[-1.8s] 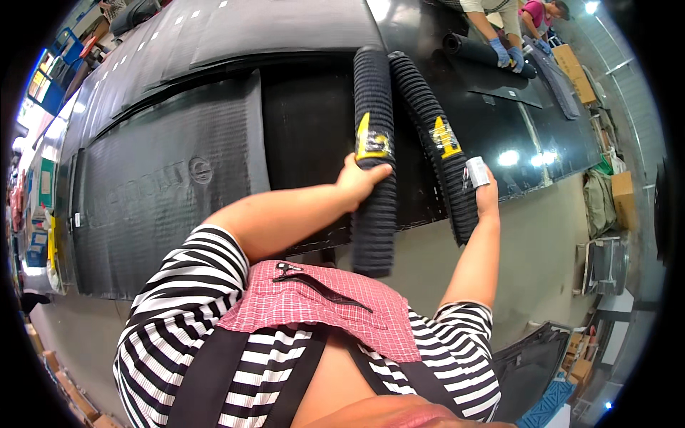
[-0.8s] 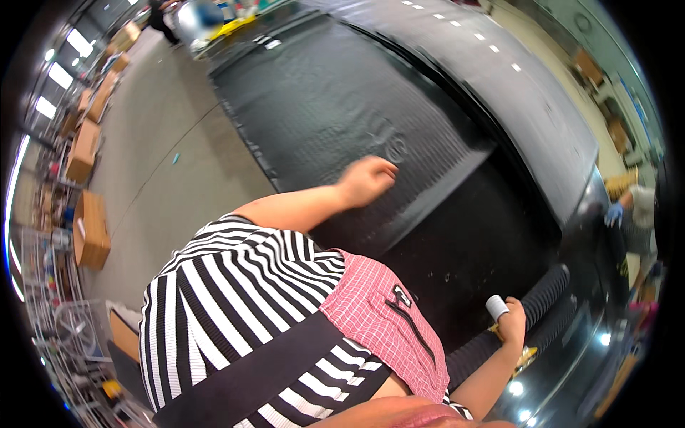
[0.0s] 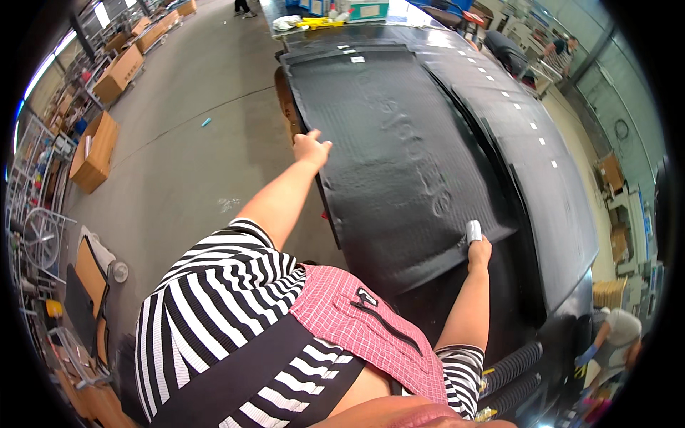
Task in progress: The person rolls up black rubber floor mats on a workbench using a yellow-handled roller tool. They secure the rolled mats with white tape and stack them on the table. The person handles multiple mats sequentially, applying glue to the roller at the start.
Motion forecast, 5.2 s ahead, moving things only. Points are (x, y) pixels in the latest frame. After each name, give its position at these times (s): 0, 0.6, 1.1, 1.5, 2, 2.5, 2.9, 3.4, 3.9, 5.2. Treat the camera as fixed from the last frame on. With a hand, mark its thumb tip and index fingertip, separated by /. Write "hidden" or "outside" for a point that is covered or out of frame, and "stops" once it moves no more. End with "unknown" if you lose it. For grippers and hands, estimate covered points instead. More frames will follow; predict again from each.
white tape roll: (473, 231) (552, 189) (492, 170) (510, 308) (386, 265) (443, 353) (447, 348) stops
black rubber Welcome mat: (401, 155) (396, 135) (385, 132) (448, 136) (461, 182) (441, 187) (438, 193) (421, 194) (420, 200) (451, 183)
left hand: (327, 143)/(312, 132) (314, 113)/(300, 112) (322, 95)/(322, 95) (406, 10)/(412, 9) (353, 203)/(383, 199) (407, 188)/(425, 188) (397, 202)/(413, 191) (371, 203)/(388, 198) (392, 203)/(386, 194) (384, 173)/(375, 168)
right hand: (476, 235)/(471, 232) (547, 188)/(544, 186) (497, 173)/(504, 165) (509, 297)/(521, 297) (383, 259)/(386, 250) (445, 353)/(437, 353) (442, 302)/(457, 291) (387, 248)/(401, 244) (405, 244)/(405, 250) (411, 266)/(411, 275)

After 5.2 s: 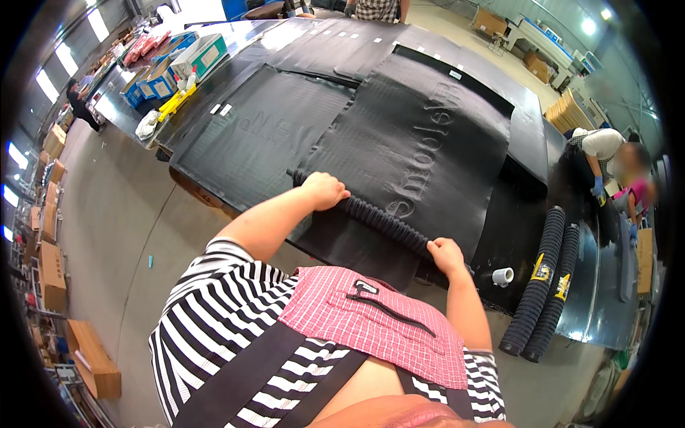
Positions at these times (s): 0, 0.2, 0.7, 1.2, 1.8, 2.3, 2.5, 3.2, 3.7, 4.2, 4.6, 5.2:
black rubber Welcome mat: (412, 160) (416, 164) (413, 173) (418, 158) (420, 151) (419, 157) (423, 151) (428, 147) (433, 133) (422, 188) (424, 182) (419, 188)
stack of flat black rubber mats: (262, 134) (262, 134) (262, 134) (262, 134) (262, 134) (262, 134) (262, 134) (262, 134) (262, 134) (262, 134) (283, 153) (293, 134)
left hand: (348, 194)/(336, 194) (354, 190)/(345, 187) (348, 210)/(351, 192) (371, 180)/(360, 176) (375, 176)/(366, 166) (389, 167)/(374, 166) (393, 157)/(382, 154) (414, 152)/(403, 138) (423, 146)/(404, 137) (247, 175)/(237, 175) (213, 155)/(220, 157) (233, 79)/(232, 69)
right hand: (429, 245)/(432, 250) (432, 239)/(440, 240) (420, 252)/(434, 241) (440, 218)/(446, 220) (436, 220)/(448, 220) (444, 201)/(452, 205) (437, 202)/(449, 202) (434, 169)/(445, 170) (428, 171)/(446, 157) (430, 239)/(447, 228) (428, 233)/(445, 220) (420, 240)/(440, 228)

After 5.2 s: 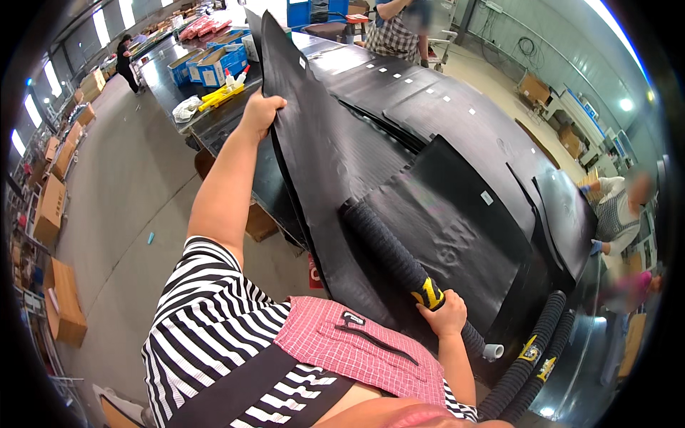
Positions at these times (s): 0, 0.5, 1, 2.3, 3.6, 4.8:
black rubber Welcome mat: (433, 257) (427, 257) (396, 241) (393, 241) (386, 253) (415, 231)
stack of flat black rubber mats: (326, 171) (316, 139) (322, 105) (322, 118) stops
left hand: (283, 101)/(284, 89) (292, 65)/(290, 58) (293, 15)/(292, 18) (340, 217)/(373, 213) (335, 269)/(345, 241) (395, 232)/(412, 209)
right hand: (421, 306)/(442, 298) (416, 307)/(436, 303) (356, 274)/(377, 282) (355, 268)/(377, 275) (371, 295)/(396, 283) (427, 216)/(437, 221)

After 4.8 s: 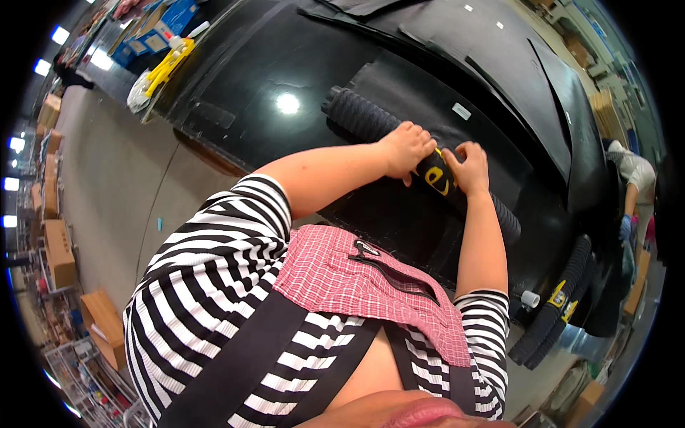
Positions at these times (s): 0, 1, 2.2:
white tape roll: (530, 300) (530, 300) (442, 234)
black rubber Welcome mat: (433, 171) (413, 231) (407, 227)
left hand: (411, 176)/(428, 147) (393, 245)/(412, 210) (390, 235)/(403, 200)
right hand: (446, 151)/(459, 155) (427, 256)/(440, 221) (429, 218)/(433, 217)

